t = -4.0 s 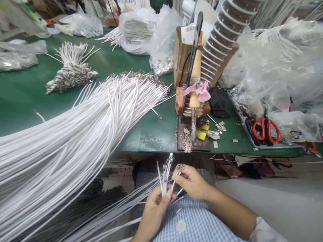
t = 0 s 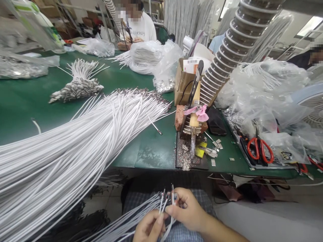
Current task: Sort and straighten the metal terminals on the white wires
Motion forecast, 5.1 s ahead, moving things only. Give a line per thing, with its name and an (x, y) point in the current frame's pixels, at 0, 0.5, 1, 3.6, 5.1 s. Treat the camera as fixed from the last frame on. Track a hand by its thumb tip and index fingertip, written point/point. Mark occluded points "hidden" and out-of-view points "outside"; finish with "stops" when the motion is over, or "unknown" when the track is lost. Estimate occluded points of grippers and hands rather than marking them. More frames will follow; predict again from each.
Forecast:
right hand: (167, 211)/(176, 210) (170, 207)/(176, 211) (167, 204)/(170, 210) (179, 200)/(175, 217) (153, 205)/(159, 209)

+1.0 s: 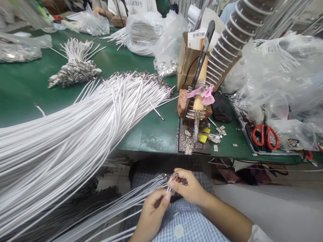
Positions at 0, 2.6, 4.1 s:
left hand: (169, 196)/(173, 198) outside (157, 195)/(159, 193)
right hand: (168, 183)/(171, 188) (180, 180)/(176, 193) (156, 183)/(161, 186)

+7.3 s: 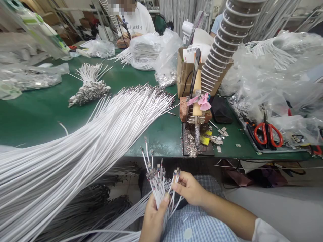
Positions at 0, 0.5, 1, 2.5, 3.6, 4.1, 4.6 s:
thick bunch of white wires with metal terminals: (160, 192) (162, 190) (163, 191) (141, 193) (165, 191) (165, 191) (167, 190)
left hand: (168, 194)/(167, 187) (168, 194)/(166, 185) (168, 195)/(164, 184) (149, 190)/(148, 188) (173, 193)/(169, 183) (172, 192)/(168, 182) (176, 194)/(174, 185)
right hand: (173, 186)/(174, 187) (171, 183)/(171, 187) (168, 190)/(171, 191) (185, 168)/(189, 177) (170, 191)/(170, 192) (170, 189)/(168, 192) (174, 182)/(177, 198)

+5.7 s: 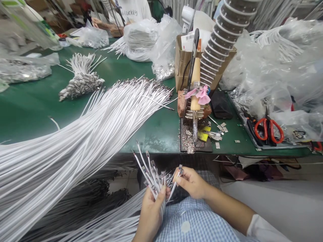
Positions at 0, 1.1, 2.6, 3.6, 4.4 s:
thick bunch of white wires with metal terminals: (156, 187) (162, 187) (160, 187) (162, 179) (179, 155)
left hand: (164, 186)/(164, 185) (169, 189)/(168, 182) (167, 188)/(165, 185) (172, 180)/(169, 181) (191, 158)/(186, 162)
right hand: (178, 179)/(177, 183) (172, 180)/(174, 181) (174, 180)/(177, 184) (208, 169)/(202, 175) (203, 149)/(203, 151)

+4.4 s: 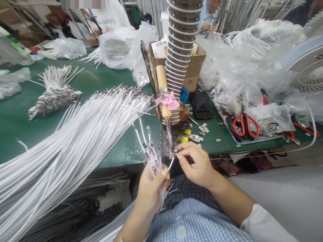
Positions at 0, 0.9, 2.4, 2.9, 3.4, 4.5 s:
thick bunch of white wires with metal terminals: (155, 167) (154, 170) (156, 195) (155, 195) (155, 194) (153, 161)
left hand: (168, 167)/(164, 172) (166, 171)/(162, 176) (167, 199)/(165, 192) (163, 196)/(163, 194) (164, 197)/(163, 197) (164, 161)/(163, 162)
right hand: (181, 156)/(180, 159) (183, 165)/(182, 167) (166, 184)/(165, 181) (170, 181)/(165, 176) (168, 182)/(163, 181) (179, 158)/(178, 160)

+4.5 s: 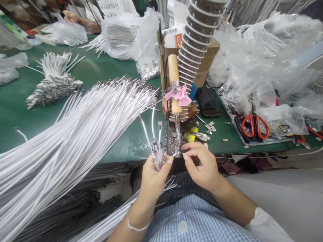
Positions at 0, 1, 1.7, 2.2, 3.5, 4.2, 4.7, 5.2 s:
thick bunch of white wires with metal terminals: (159, 159) (160, 159) (162, 173) (160, 162) (160, 161) (159, 169) (149, 184) (149, 190)
left hand: (170, 159)/(168, 159) (171, 160)/(169, 162) (172, 175)/(171, 178) (172, 163)/(170, 164) (171, 160)/(170, 161) (172, 167)/(171, 170) (159, 181)/(159, 182) (156, 196)/(153, 181)
right hand: (187, 157)/(186, 159) (187, 158)/(185, 161) (188, 171)/(187, 174) (185, 157)/(184, 160) (187, 158)/(187, 161) (189, 165)/(188, 168) (183, 188)/(185, 191) (153, 218)/(154, 223)

